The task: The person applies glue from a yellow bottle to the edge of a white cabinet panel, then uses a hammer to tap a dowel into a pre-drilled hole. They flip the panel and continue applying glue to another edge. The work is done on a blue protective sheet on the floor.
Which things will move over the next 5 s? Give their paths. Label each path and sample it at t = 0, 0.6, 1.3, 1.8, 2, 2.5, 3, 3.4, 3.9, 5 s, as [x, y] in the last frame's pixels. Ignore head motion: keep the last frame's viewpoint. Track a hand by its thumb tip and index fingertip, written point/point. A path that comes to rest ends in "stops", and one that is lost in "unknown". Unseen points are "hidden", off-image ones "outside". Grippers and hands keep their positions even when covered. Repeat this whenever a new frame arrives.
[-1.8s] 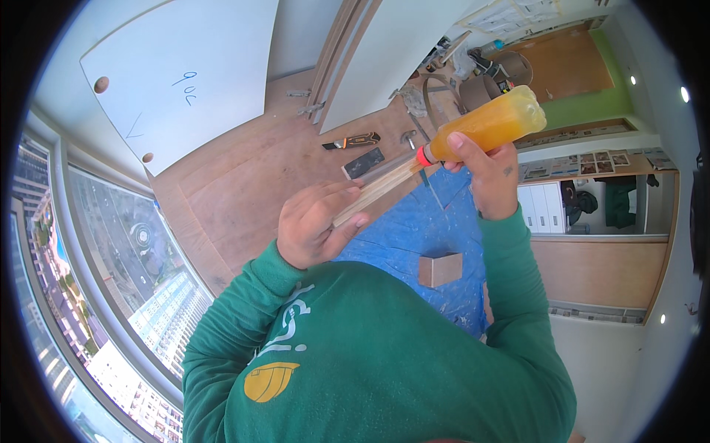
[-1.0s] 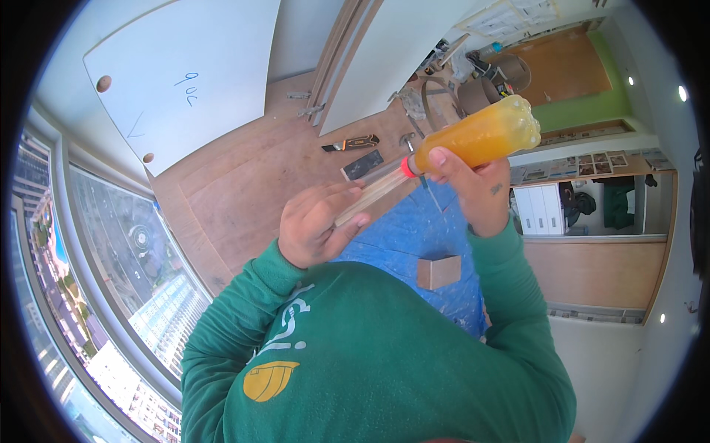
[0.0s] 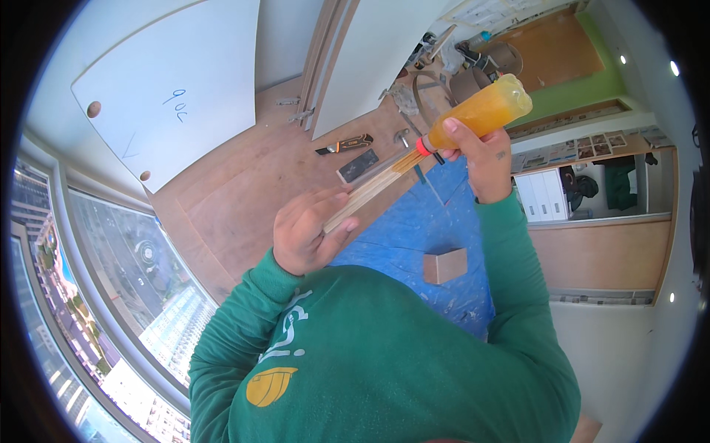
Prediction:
yellow glue bottle with red cap: [477, 116] [494, 116] [483, 119] [469, 84] [435, 88] [436, 103] [469, 141] [460, 137] [457, 138] [451, 136]
white-faced plywood cabinet panel: [384, 179] [388, 180] [382, 178] [390, 177] [390, 184] [381, 185] [372, 182] [366, 178] [366, 181] [365, 186]
left hand: [357, 221]/[343, 199] [357, 223]/[343, 200] [354, 220]/[340, 199] [356, 223]/[342, 203] [362, 230]/[348, 208] [359, 226]/[344, 202] [360, 220]/[341, 188] stops
right hand: [448, 121]/[449, 121] [467, 117]/[467, 119] [449, 126]/[451, 128] [458, 79]/[454, 91] [420, 87]/[423, 100] [430, 101]/[415, 109] [475, 134]/[450, 124] [460, 130]/[443, 123] [424, 146]/[436, 124] [413, 145]/[422, 134]

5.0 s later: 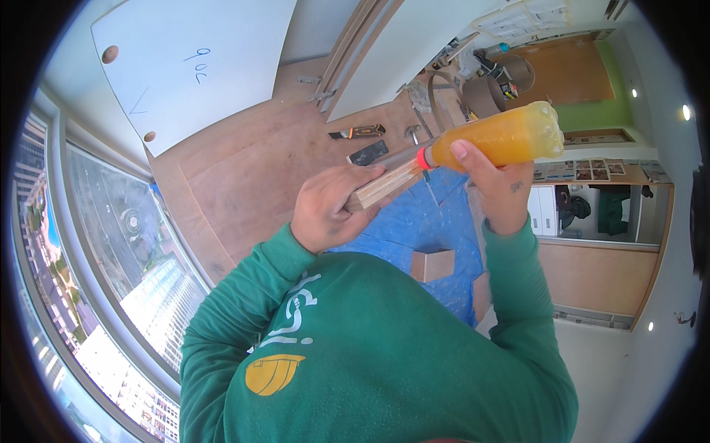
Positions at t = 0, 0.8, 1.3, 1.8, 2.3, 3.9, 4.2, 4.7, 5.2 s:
yellow glue bottle with red cap: [494, 141] [492, 131] [487, 131] [489, 154] [499, 143] [504, 128] [471, 138] [478, 143] [472, 139]
white-faced plywood cabinet panel: [399, 174] [399, 170] [396, 172] [386, 179] [401, 171] [407, 169] [376, 185] [388, 177] [382, 176]
right hand: [459, 142]/[465, 134] [450, 138]/[458, 130] [448, 136]/[454, 130] [443, 157]/[454, 140] [452, 149]/[461, 142] [465, 132]/[469, 128] [439, 150]/[442, 117] [482, 134]/[455, 123] [462, 138]/[447, 120]

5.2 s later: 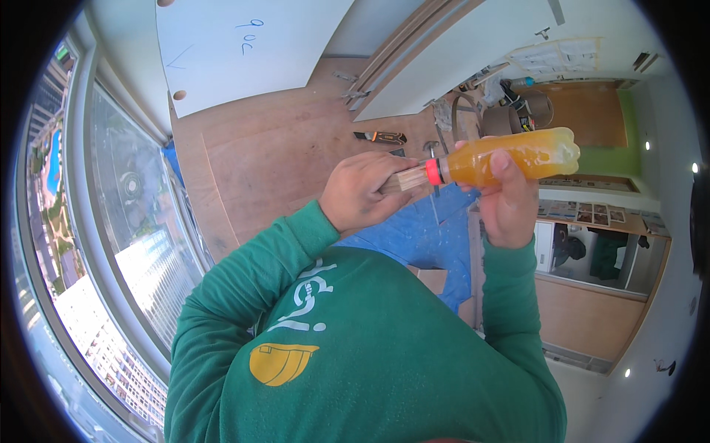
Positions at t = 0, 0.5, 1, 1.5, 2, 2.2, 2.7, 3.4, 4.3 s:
yellow glue bottle with red cap: [506, 157] [514, 161] [506, 170] [514, 156] [500, 157] [511, 150] [526, 161] [517, 165] [516, 160]
white-faced plywood cabinet panel: [414, 177] [420, 174] [407, 182] [419, 177] [400, 185] [419, 181] [426, 175] [422, 177] [418, 174]
right hand: [499, 154]/[485, 136] [478, 163]/[492, 139] [465, 167]/[480, 144] [475, 160]/[484, 146] [456, 164]/[471, 139] [465, 155]/[475, 145] [495, 155]/[497, 151] [481, 164]/[489, 153] [481, 157]/[489, 151]

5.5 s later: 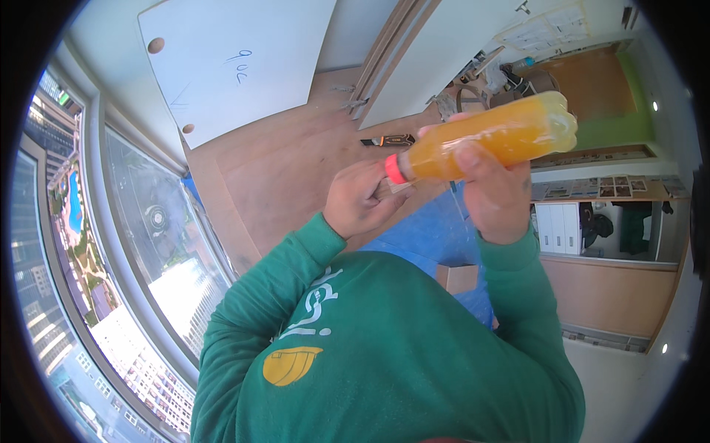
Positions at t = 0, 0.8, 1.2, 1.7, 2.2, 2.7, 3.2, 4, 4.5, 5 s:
yellow glue bottle with red cap: [486, 141] [480, 146] [487, 151] [480, 159] [485, 162] [495, 147] [478, 147] [485, 130] [478, 142] [472, 144]
white-faced plywood cabinet panel: [397, 187] [405, 181] [406, 177] [395, 185] [396, 183] [407, 180] [395, 181] [411, 176] [397, 182] [392, 184]
right hand: [462, 148]/[453, 119] [477, 142]/[461, 131] [444, 164]/[461, 131] [433, 172]/[449, 139] [438, 173]/[453, 138] [464, 157]/[473, 126] [429, 164]/[442, 131] [440, 140]/[452, 106] [443, 155]/[451, 123] [422, 162]/[434, 134]

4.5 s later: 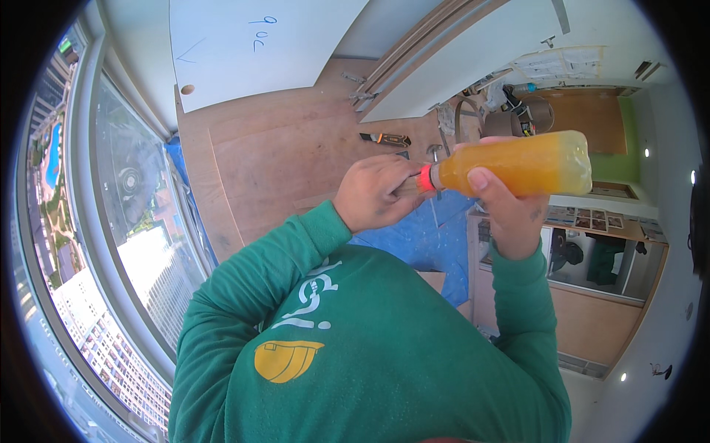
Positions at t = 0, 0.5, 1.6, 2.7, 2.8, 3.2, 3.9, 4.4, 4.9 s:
yellow glue bottle with red cap: [508, 166] [507, 168] [513, 152] [515, 166] [526, 160] [520, 161] [541, 155] [531, 167] [428, 175]
white-faced plywood cabinet panel: [410, 185] [405, 186] [416, 185] [404, 185] [430, 179] [415, 181] [437, 181] [436, 172] [375, 168]
left hand: [422, 199]/[423, 172] [422, 200]/[422, 175] [425, 200]/[423, 175] [420, 197]/[419, 173] [421, 195]/[419, 173] [409, 199]/[414, 170] [392, 196]/[391, 171] [382, 192]/[364, 174] [313, 205]/[274, 185]
right hand: [475, 171]/[484, 141] [457, 174]/[472, 149] [460, 167]/[476, 129] [471, 173]/[479, 155] [489, 161]/[494, 153] [488, 162]/[491, 160] [522, 150]/[521, 148] [527, 155]/[519, 160] [432, 161]/[427, 172]

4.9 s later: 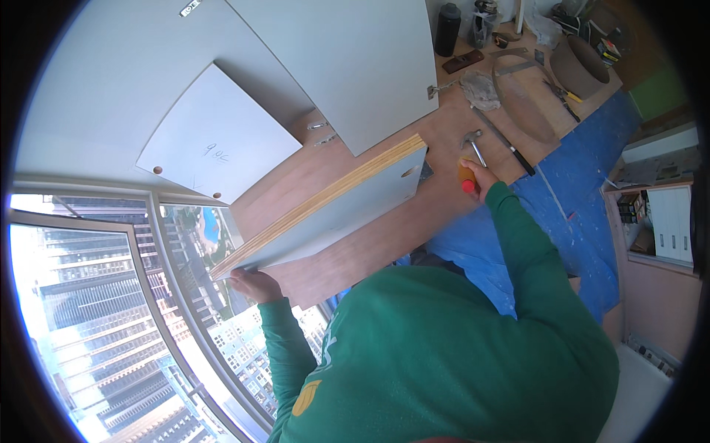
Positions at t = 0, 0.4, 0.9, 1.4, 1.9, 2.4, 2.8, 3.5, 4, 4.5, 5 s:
yellow glue bottle with red cap: [468, 177] [465, 173] [462, 170] [466, 155] stops
white-faced plywood cabinet panel: [338, 210] [337, 218] [323, 207] [321, 203] [346, 244] [357, 251] [358, 250] [356, 253] [348, 249] [330, 216] [285, 211]
dark rectangular sanding block: [426, 171] [426, 171] [426, 171] [426, 171] [426, 171] [426, 171] [426, 171] [403, 169] [405, 158] hidden hidden
black and orange utility knife: [393, 157] [393, 157] [393, 157] [393, 157] [393, 157] [393, 157] [393, 157] [393, 154] [395, 141] stops
left hand: [226, 272]/[231, 258] [228, 292]/[227, 268] [209, 268]/[213, 248] [207, 266]/[211, 246] [229, 309]/[249, 285] [240, 319]/[256, 292] [240, 318]/[256, 291] [246, 331]/[258, 295] [241, 316]/[256, 282] [248, 272]/[255, 259] [195, 268]/[215, 257]
right hand: [462, 158]/[466, 173] [456, 157]/[460, 172] [456, 154]/[458, 170] [465, 143]/[459, 155] [464, 141]/[459, 154] [473, 138]/[461, 154] [470, 172]/[467, 176] [422, 176]/[420, 155] [428, 195]/[416, 176] [403, 205]/[401, 189] [368, 182]/[374, 161]

